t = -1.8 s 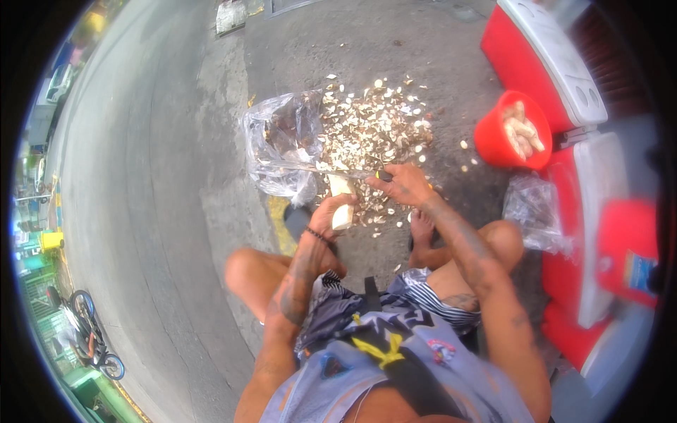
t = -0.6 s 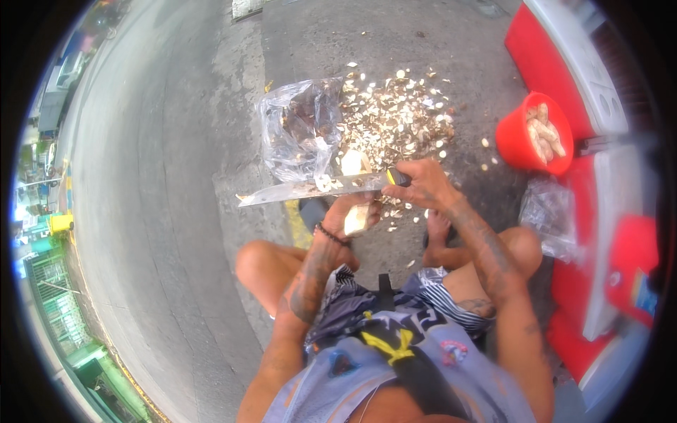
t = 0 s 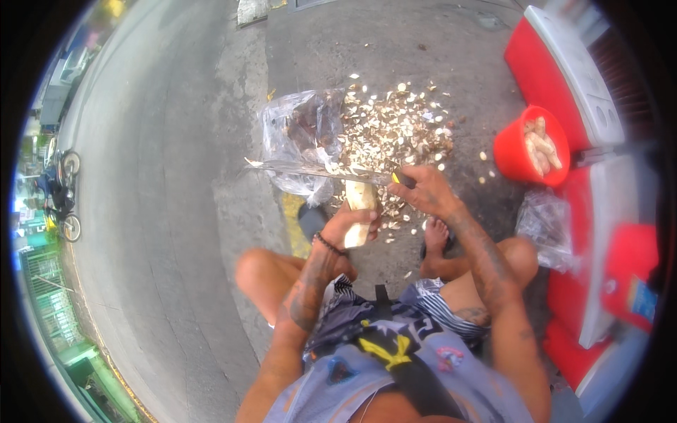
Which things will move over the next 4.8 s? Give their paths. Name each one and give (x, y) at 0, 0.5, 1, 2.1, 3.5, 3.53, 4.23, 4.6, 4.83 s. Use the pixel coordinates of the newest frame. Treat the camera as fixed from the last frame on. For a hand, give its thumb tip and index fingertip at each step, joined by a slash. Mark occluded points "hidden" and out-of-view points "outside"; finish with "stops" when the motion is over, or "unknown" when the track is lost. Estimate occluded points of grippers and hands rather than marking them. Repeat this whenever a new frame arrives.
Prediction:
large knife with black and yellow handle: (344, 173) (357, 168) (377, 142) (356, 184) (384, 188) (383, 187) (383, 194) (381, 192) (380, 189)
peeled white cassava piece: (359, 208) (358, 205) (345, 192) (574, 165) hidden hidden hidden hidden hidden
left hand: (374, 215)/(377, 200) (376, 225)/(377, 206) (354, 194)/(347, 181) (538, 144)/(534, 125) (297, 170)/(290, 167) (298, 170)/(291, 165) (306, 164)/(307, 160) (302, 173)/(299, 161) (300, 164)/(287, 156)
right hand: (388, 189)/(410, 189) (399, 179)/(416, 184) (394, 173)/(401, 176) (351, 209)/(349, 202) (408, 216)/(414, 201) (408, 216)/(413, 201) (409, 223)/(413, 204) (409, 222)/(412, 202) (407, 218)/(410, 199)

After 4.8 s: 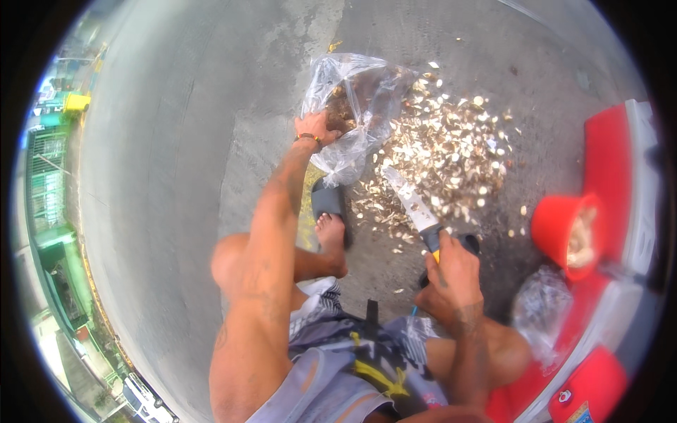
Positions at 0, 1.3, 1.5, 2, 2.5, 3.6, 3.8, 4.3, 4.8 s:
large knife with black and yellow handle: (418, 210) (480, 169) (464, 203) (443, 220) (455, 213) (446, 210) (484, 225) (479, 210) (483, 213)
thick brown cassava root: (336, 114) (410, 170) (404, 166) (414, 177) (421, 177) (418, 176) (420, 175) (418, 169) (426, 181)
left hand: (338, 133)/(327, 118) (391, 179)/(407, 144) (382, 171)/(394, 145) (392, 172)/(405, 164) (399, 173)/(411, 165) (397, 172)/(406, 163) (399, 172)/(408, 163) (408, 173)/(410, 148) (432, 196)/(442, 175)
right hand: (432, 256)/(443, 237) (474, 239)/(467, 221) (442, 259)/(438, 252) (430, 267)/(429, 265) (436, 269)/(435, 266) (434, 260)/(430, 258) (444, 272)/(437, 265) (446, 261)/(439, 263) (443, 259)/(441, 257)

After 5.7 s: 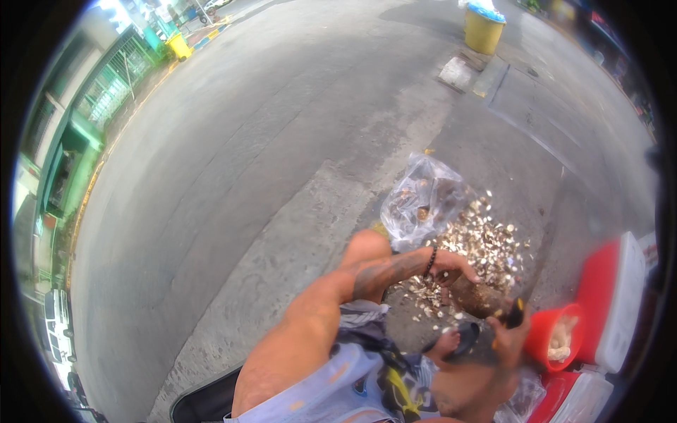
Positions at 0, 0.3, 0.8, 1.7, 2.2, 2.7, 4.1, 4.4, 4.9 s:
large knife with black and yellow handle: (532, 277) (519, 274) (547, 276) (520, 289) (485, 281) (480, 279) (480, 279) (472, 282) (477, 273)
thick brown cassava root: (474, 296) (454, 314) (477, 275) (474, 290) (462, 254) (467, 256) (467, 250) stops
left hand: (481, 276)/(469, 294) (455, 316)/(454, 316) (463, 288)/(483, 257) (460, 307)/(476, 281) (449, 262)/(466, 240) (452, 269)/(460, 245) (453, 262)/(462, 239) (456, 261)/(466, 237) (457, 260)/(467, 237)
right hand: (488, 318)/(510, 298) (475, 323)/(492, 309) (503, 302)/(504, 304) (479, 294)/(487, 291) (464, 307)/(462, 314) stops

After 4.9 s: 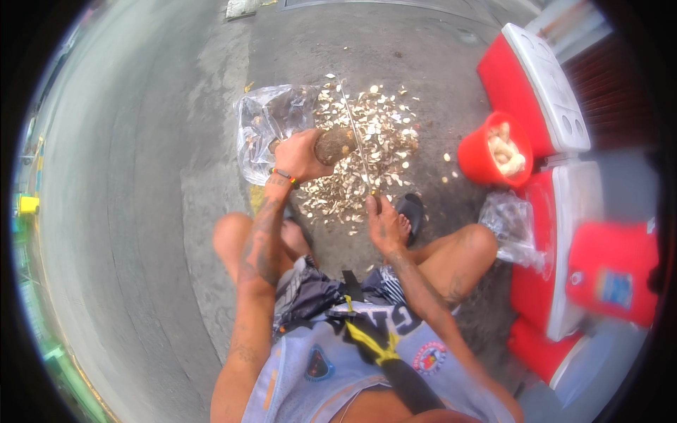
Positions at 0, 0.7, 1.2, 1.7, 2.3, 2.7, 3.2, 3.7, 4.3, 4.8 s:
large knife with black and yellow handle: (362, 159) (354, 159) (370, 150) (378, 150) (409, 146) (383, 125) (293, 217) stops
thick brown cassava root: (333, 146) (330, 151) (325, 141) (328, 137) (314, 122) (297, 122) (304, 150) (310, 156) stops
left hand: (329, 166)/(323, 136) (324, 169)/(319, 141) (326, 159)/(317, 128) (332, 159)/(319, 127) (291, 112)/(321, 106) (265, 112)/(298, 99) (273, 136)/(309, 126) (279, 140)/(304, 129) (288, 143)/(310, 133) (284, 143)/(306, 133)
right hand: (376, 200)/(376, 206) (365, 202)/(367, 203) (371, 197)/(373, 204) (374, 198)/(371, 200) (389, 186)/(383, 194) (393, 174)/(386, 182) (334, 219)/(365, 181) (329, 212)/(362, 176) stops

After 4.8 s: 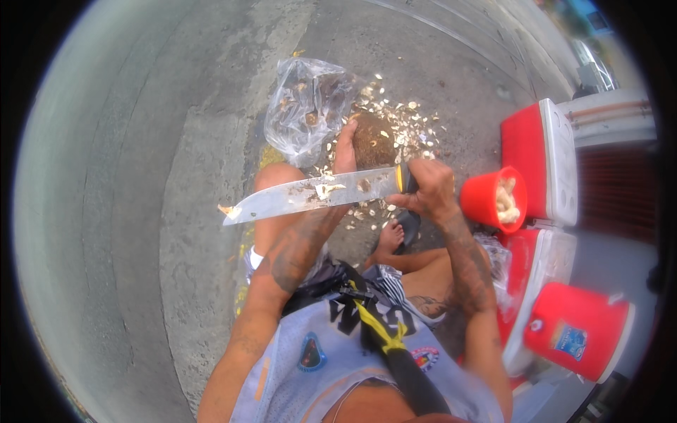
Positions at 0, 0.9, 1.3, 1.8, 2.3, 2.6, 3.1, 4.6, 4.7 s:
large knife with black and yellow handle: (341, 188) (352, 172) (363, 162) (379, 135) (350, 169) (350, 181) (351, 180) (357, 172) (357, 172)
thick brown cassava root: (372, 146) (373, 144) (377, 144) (377, 153) (377, 152) (372, 155) stops
left hand: (354, 120)/(376, 120) (351, 117)/(378, 119) (354, 121)/(381, 126) (365, 128)/(387, 133) (358, 127)/(383, 130) (354, 129)/(378, 132) (358, 131)/(382, 134) stops
right hand: (381, 201)/(412, 177) (395, 184)/(423, 169) (409, 187)/(426, 182) (412, 169)/(428, 174) (391, 189)/(414, 184) (387, 198)/(417, 187) (388, 196)/(418, 186) (394, 190)/(419, 190) (394, 190)/(419, 190)

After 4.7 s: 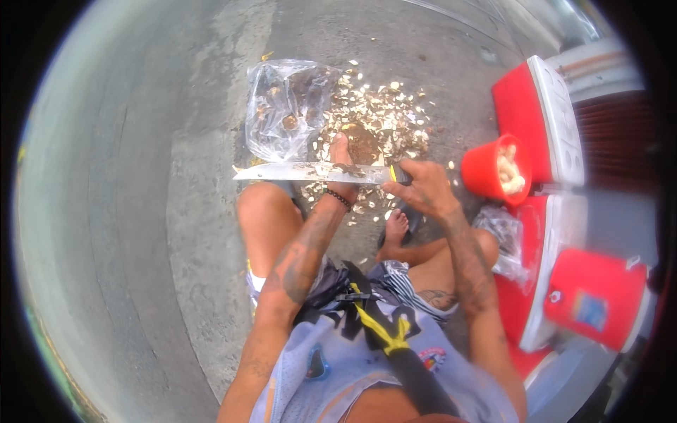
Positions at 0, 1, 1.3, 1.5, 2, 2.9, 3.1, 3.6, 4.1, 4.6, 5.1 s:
large knife with black and yellow handle: (341, 173) (351, 160) (368, 142) (350, 168) (389, 118) (345, 173) (360, 145) (354, 159) (368, 146) (394, 121) (371, 135)
thick brown cassava root: (360, 154) (372, 157) (376, 162) (375, 161) (380, 166) (372, 157) (369, 160) (371, 161) (374, 161) (382, 172) (383, 170)
left hand: (336, 134)/(361, 131) (353, 135)/(375, 140) (356, 136)/(382, 143) (353, 138)/(376, 140) (360, 141)/(383, 143) (352, 137)/(378, 139) (352, 138)/(377, 142) (351, 140)/(377, 145) (356, 142)/(381, 146) (361, 145)/(383, 149) (363, 147)/(387, 153)
right hand: (382, 187)/(410, 180) (399, 174)/(417, 171) (412, 170)/(429, 175) (395, 183)/(418, 180) (420, 151)/(431, 165) (390, 191)/(412, 186) (399, 166)/(415, 167) (398, 181)/(415, 177) (410, 170)/(424, 171) (419, 154)/(434, 163) (407, 164)/(424, 168)

